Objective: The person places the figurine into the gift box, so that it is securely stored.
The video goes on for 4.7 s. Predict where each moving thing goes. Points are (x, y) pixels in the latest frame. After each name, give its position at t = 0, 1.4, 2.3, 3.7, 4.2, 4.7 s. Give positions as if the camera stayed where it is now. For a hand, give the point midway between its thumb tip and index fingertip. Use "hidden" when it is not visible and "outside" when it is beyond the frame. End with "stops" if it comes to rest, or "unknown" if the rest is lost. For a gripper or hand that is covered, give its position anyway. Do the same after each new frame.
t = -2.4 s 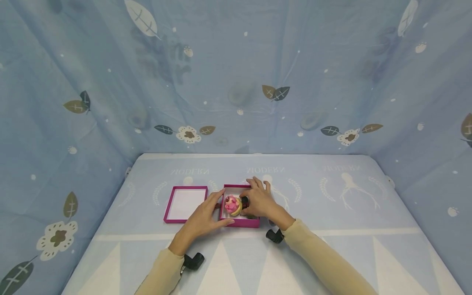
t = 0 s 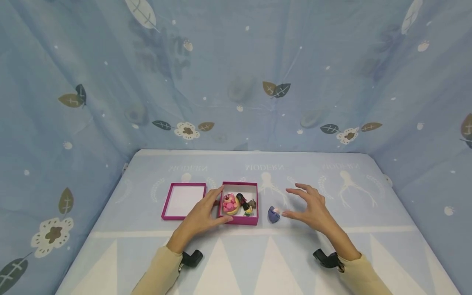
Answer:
small blue figurine: (274, 215) (274, 215) (274, 215) (276, 207) (276, 206) (277, 202)
right hand: (283, 202) (287, 208) (274, 211) (274, 207) (275, 207) (276, 202)

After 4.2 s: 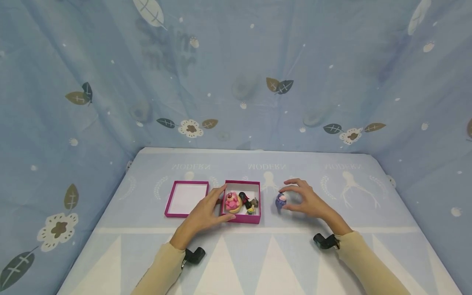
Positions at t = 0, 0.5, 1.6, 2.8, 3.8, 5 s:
small blue figurine: (281, 201) (282, 197) (279, 191) (265, 190) (241, 202) (236, 206)
right hand: (280, 201) (281, 197) (277, 191) (263, 190) (239, 203) (233, 206)

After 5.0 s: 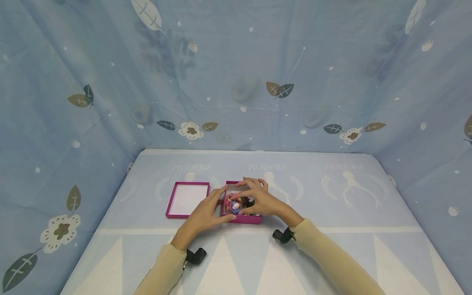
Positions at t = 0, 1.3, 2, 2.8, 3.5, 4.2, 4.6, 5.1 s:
left hand: (229, 202) (229, 201) (230, 201) (229, 201) (229, 201) (172, 198) (168, 205) (171, 205)
right hand: (233, 207) (233, 211) (235, 211) (235, 205) (235, 197) (191, 215) (188, 211) (198, 209)

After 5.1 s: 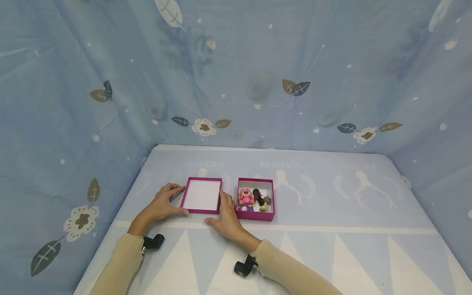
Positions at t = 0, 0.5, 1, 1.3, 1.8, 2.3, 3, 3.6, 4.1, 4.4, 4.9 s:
magenta gift box lid: (201, 195) (202, 195) (201, 195) (201, 194) (199, 195) (197, 187) (246, 163) (258, 160) stops
left hand: (184, 200) (184, 201) (184, 200) (183, 200) (181, 202) (179, 194) (229, 166) (239, 159) (237, 161) stops
right hand: (211, 205) (213, 203) (212, 201) (211, 201) (209, 200) (208, 191) (263, 164) (278, 158) (276, 162) (275, 162) (274, 166)

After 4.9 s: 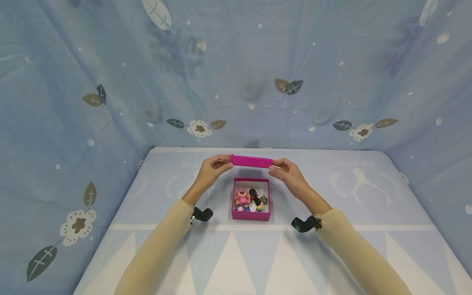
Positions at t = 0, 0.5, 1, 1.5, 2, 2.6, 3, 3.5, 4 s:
magenta gift box lid: (252, 161) (253, 165) (255, 169) (253, 183) (252, 191) (251, 191) (251, 194) stops
left hand: (230, 163) (233, 167) (232, 173) (232, 190) (231, 197) (231, 198) stops
right hand: (268, 166) (269, 168) (273, 174) (271, 190) (270, 198) (268, 197) stops

